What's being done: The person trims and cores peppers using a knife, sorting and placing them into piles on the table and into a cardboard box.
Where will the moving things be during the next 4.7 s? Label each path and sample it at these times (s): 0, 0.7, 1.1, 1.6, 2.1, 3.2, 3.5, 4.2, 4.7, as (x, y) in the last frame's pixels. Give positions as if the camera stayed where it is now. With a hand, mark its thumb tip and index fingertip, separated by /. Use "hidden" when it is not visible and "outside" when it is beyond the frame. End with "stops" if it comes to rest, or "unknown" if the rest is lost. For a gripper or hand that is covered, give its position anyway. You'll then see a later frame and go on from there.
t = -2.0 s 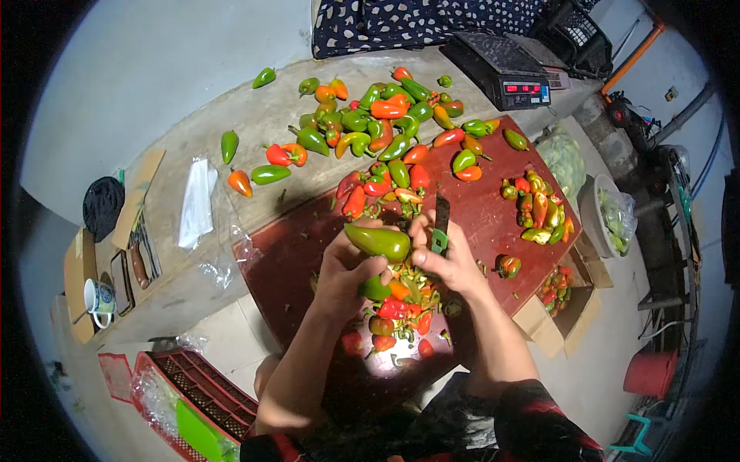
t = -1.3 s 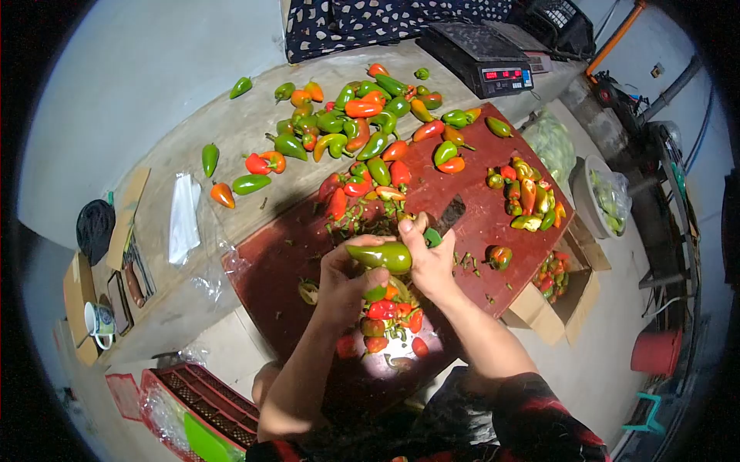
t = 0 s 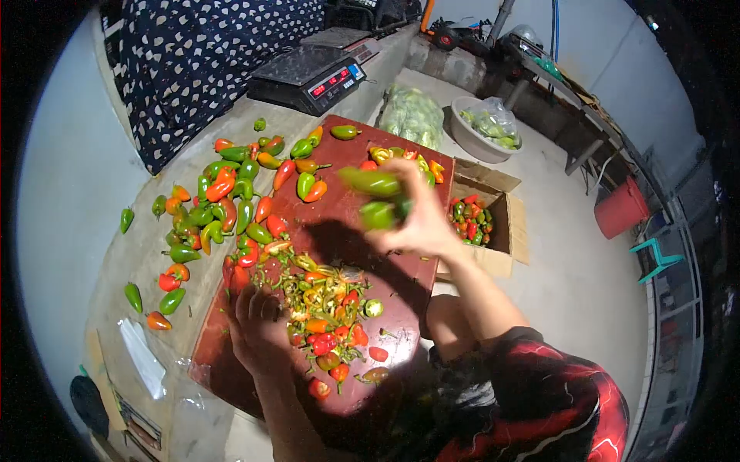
green-handled knife: (401, 208) (364, 215) (342, 224) (339, 215) (309, 264) (307, 300) (344, 214) (308, 277) (379, 210)
large red-green pepper: (228, 215) (228, 215) (228, 215) (228, 215) (237, 296) (291, 301) (278, 326) (295, 300) (364, 205)
left hand: (233, 311)/(249, 284) (271, 310)/(271, 306) (255, 295)/(261, 297) (234, 223)/(216, 201) (220, 298)/(229, 272) (264, 300)/(290, 301) (252, 317)/(271, 320) (261, 298)/(277, 279) (270, 314)/(273, 305)
right hand: (373, 235)/(384, 167) (342, 235)/(346, 227) (332, 232)/(336, 226) (332, 222)/(332, 216) (306, 268)/(309, 259) (308, 285)/(314, 284) (343, 223)/(349, 221) (293, 311)/(284, 278) (385, 185)/(364, 196)

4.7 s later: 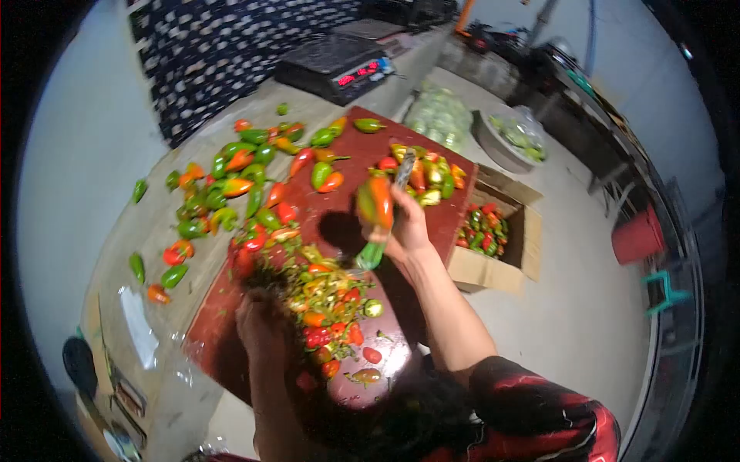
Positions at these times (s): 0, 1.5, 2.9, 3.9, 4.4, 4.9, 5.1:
green-handled knife: (390, 210) (398, 186) (324, 243) (330, 227) (321, 238) (310, 283) (310, 291)
orange-red pepper: (275, 195) (271, 199) (295, 309) hidden hidden (279, 324) (286, 323)
slender red pepper: (244, 262) (244, 262) (244, 262) (241, 258) (246, 266) (271, 293) (277, 294)
left hand: (266, 303)/(271, 294) (266, 189)/(275, 188) (279, 289)/(292, 304) (248, 261)/(235, 263) (259, 272)/(249, 260) (271, 306)/(262, 285) (281, 310)/(268, 290)
right hand: (399, 185)/(376, 194) (375, 187)/(389, 198) (328, 242)/(334, 241) (325, 235)/(336, 234) (317, 249)/(327, 244) (307, 293)/(309, 279) (306, 295)/(309, 285)

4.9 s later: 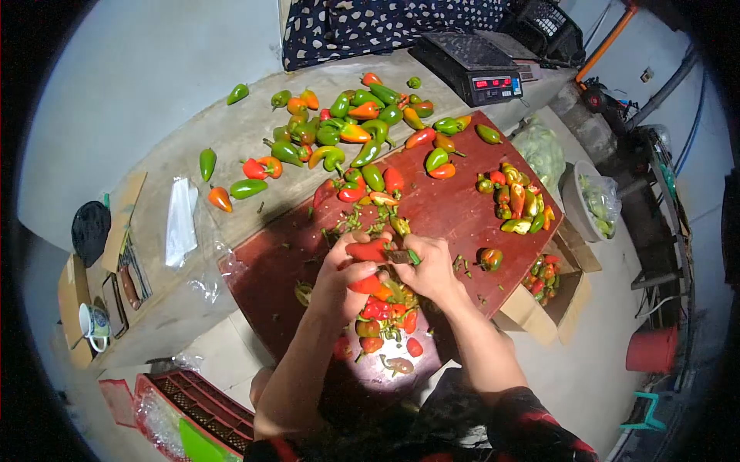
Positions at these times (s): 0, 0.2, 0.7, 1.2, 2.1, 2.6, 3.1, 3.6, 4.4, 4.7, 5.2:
green-handled knife: (404, 256) (401, 264) (429, 227) (426, 242) (550, 246) (561, 216) (560, 208) (542, 200) (537, 201) (461, 217) (396, 274)
orange-red pepper: (364, 284) (369, 286) (373, 286) (363, 276) (581, 214) hidden hidden hidden hidden hidden hidden
slender red pepper: (369, 251) (371, 253) (377, 257) (373, 248) (579, 228) hidden hidden hidden hidden hidden hidden
light green pepper: (436, 159) (436, 159) (436, 159) (436, 159) (436, 159) (436, 159) (436, 159) (450, 178) (436, 199) (382, 236) (374, 263)
orange pepper with green shoulder: (443, 171) (443, 171) (443, 171) (443, 171) (443, 171) (443, 171) (443, 171) (453, 195) (449, 226) (445, 225) (436, 225)
left hand: (372, 264)/(367, 238) (375, 271)/(369, 246) (384, 271)/(373, 247) (360, 244)/(367, 230) (383, 264)/(381, 231) (365, 247)/(362, 237) (448, 177)/(444, 154) (441, 173)/(431, 160) (449, 207)/(446, 188) (370, 209)/(390, 221) (351, 244)/(366, 258)
right hand: (396, 265)/(405, 252) (394, 266)/(403, 258) (428, 230)/(433, 229) (392, 259)/(398, 239) (569, 222)/(571, 218) (535, 201)/(539, 203) (537, 196)/(538, 198) (521, 193)/(521, 199) (514, 195)/(515, 201) (449, 220)/(460, 227) (392, 267)/(402, 262)

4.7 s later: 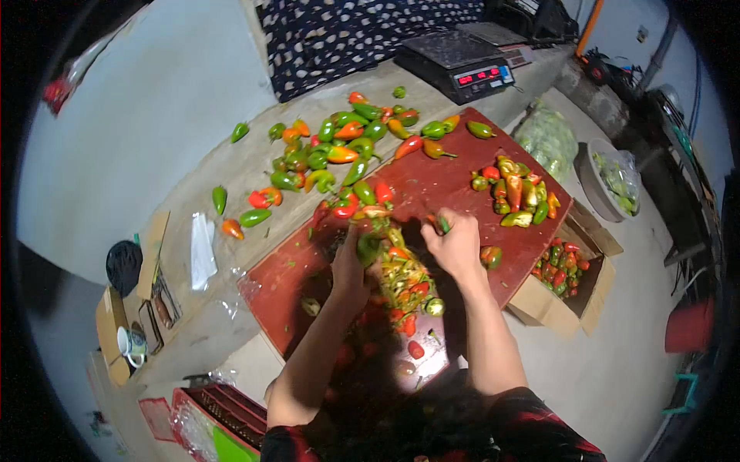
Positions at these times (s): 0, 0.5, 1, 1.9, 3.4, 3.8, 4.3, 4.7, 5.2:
green-handled knife: (438, 221) (380, 281) (374, 289) (456, 215) (388, 260) (389, 265) (421, 224) (398, 248) (370, 276)
light green pepper: (369, 247) (359, 273) (364, 277) (344, 262) hidden hidden (356, 299) (358, 291) (356, 284)
orange pepper with green shoulder: (428, 230) (409, 232) (409, 232) (427, 228) (365, 255) (363, 257) (355, 259) (354, 252) (357, 263)
left hand: (349, 224)/(371, 232) (335, 257)/(348, 269) (341, 258)/(357, 274) (322, 245)/(348, 247) (370, 268)/(375, 252) (368, 268)/(378, 256) (360, 268)/(370, 253) (364, 263)/(369, 241) (356, 263)/(361, 241)
right hand: (426, 225)/(439, 230) (376, 275)/(382, 270) (377, 266)/(383, 271) (443, 227)/(453, 216) (391, 257)/(398, 256) (390, 255)/(395, 253) (396, 237)/(415, 243) (365, 274)/(373, 245) (353, 299)/(349, 251)

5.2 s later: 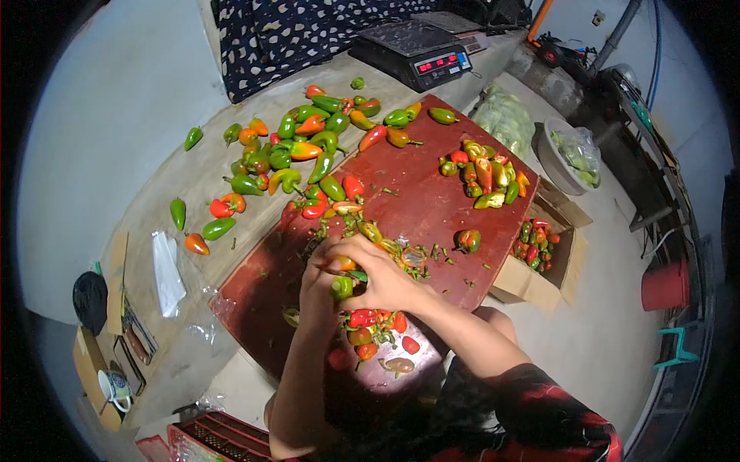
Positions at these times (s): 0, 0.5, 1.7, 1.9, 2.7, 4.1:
green-handled knife: (358, 276) (493, 192) (486, 182) (469, 186) (374, 259) (423, 197)
light green pepper: (342, 286) (471, 180) hidden hidden hidden hidden
orange pepper with green shoulder: (345, 263) (476, 161) hidden hidden hidden hidden
short red pepper: (353, 187) (353, 187) (364, 185) (368, 189) (344, 267) (306, 272)
left hand: (340, 264)/(341, 240) (345, 276)/(350, 249) (365, 192)/(354, 173) (366, 197)/(356, 180) (360, 274)/(346, 250) (297, 239)/(303, 241)
right hand: (343, 303)/(332, 252) (461, 193)/(478, 171) (471, 182)/(473, 176) (459, 189)/(463, 181) (373, 260)/(383, 256) (415, 208)/(425, 204)

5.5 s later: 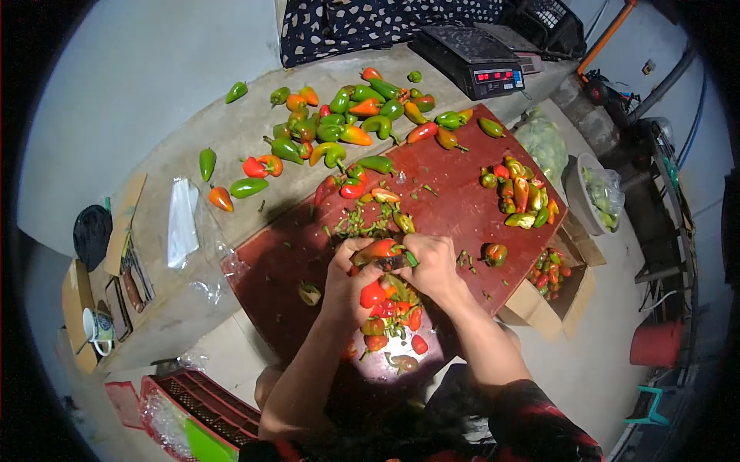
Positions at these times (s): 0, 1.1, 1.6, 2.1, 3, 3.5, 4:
green-handled knife: (401, 261) (439, 232) (433, 231) (401, 257) (581, 239) (566, 216) (474, 207)
short red pepper: (372, 295) (371, 297) (378, 292) (360, 276) (580, 212) hidden hidden
red and olive pepper: (378, 251) (381, 251) (383, 245) (365, 250) (592, 220) hidden hidden
smooth green pepper: (247, 187) (247, 187) (247, 187) (247, 187) (247, 187) (251, 189) (332, 233)
left hand: (381, 264)/(373, 243) (377, 266)/(369, 238) (393, 256)/(386, 228) (336, 233)/(362, 231) (253, 190)/(246, 180) (242, 199)/(244, 169) (340, 240)/(331, 221)
right hand: (400, 259)/(408, 252) (407, 237)/(429, 247) (398, 248)/(404, 245) (373, 274)/(383, 242) (583, 210)/(592, 220) (558, 206)/(564, 203) (468, 219)/(472, 221)

